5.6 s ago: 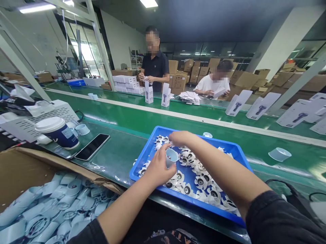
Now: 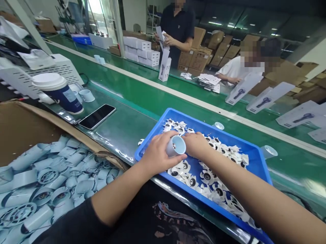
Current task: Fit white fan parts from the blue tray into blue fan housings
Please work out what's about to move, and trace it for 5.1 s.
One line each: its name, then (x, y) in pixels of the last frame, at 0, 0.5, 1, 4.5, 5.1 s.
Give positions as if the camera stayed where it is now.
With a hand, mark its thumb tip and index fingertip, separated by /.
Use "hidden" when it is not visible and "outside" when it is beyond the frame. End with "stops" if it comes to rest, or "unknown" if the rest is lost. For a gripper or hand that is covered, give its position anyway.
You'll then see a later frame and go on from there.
light blue fan housing: (176, 146) (176, 150) (184, 168) (275, 147) (275, 147)
light blue fan housing: hidden hidden hidden outside (252, 188)
white fan impeller: hidden (209, 160) (218, 179) hidden hidden
left hand: (185, 155)/(180, 135) (185, 161)/(183, 139) (200, 186)/(203, 163) outside (265, 214)/(263, 169)
right hand: (180, 145)/(182, 142) (217, 164)/(203, 160) (225, 184)/(215, 175) unknown

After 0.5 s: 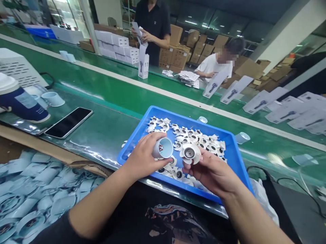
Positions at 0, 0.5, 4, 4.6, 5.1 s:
light blue fan housing: (163, 148) (171, 165) (244, 134) stops
light blue fan housing: hidden hidden (259, 217) (225, 172) (158, 127)
white fan impeller: (190, 153) (199, 170) hidden hidden hidden
left hand: (171, 157)/(166, 137) (185, 179)/(185, 157) (272, 235)/(271, 214) (237, 193)/(232, 154) (139, 116)/(170, 117)
right hand: (197, 156)/(186, 154) (205, 174)/(197, 166) unknown

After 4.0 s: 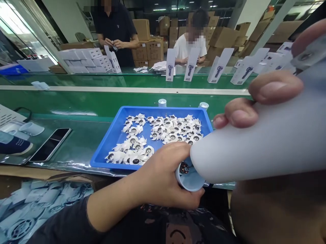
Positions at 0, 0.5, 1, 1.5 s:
light blue fan housing: (190, 176) (157, 147) (95, 126) (108, 131)
left hand: (199, 187)/(198, 170) (169, 162)/(162, 130) (71, 122)/(106, 114) (101, 125)/(112, 123)

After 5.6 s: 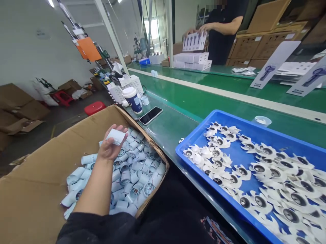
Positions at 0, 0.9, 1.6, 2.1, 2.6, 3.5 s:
light blue fan housing: (116, 136) hidden (221, 134) (226, 143) (225, 145) (246, 173)

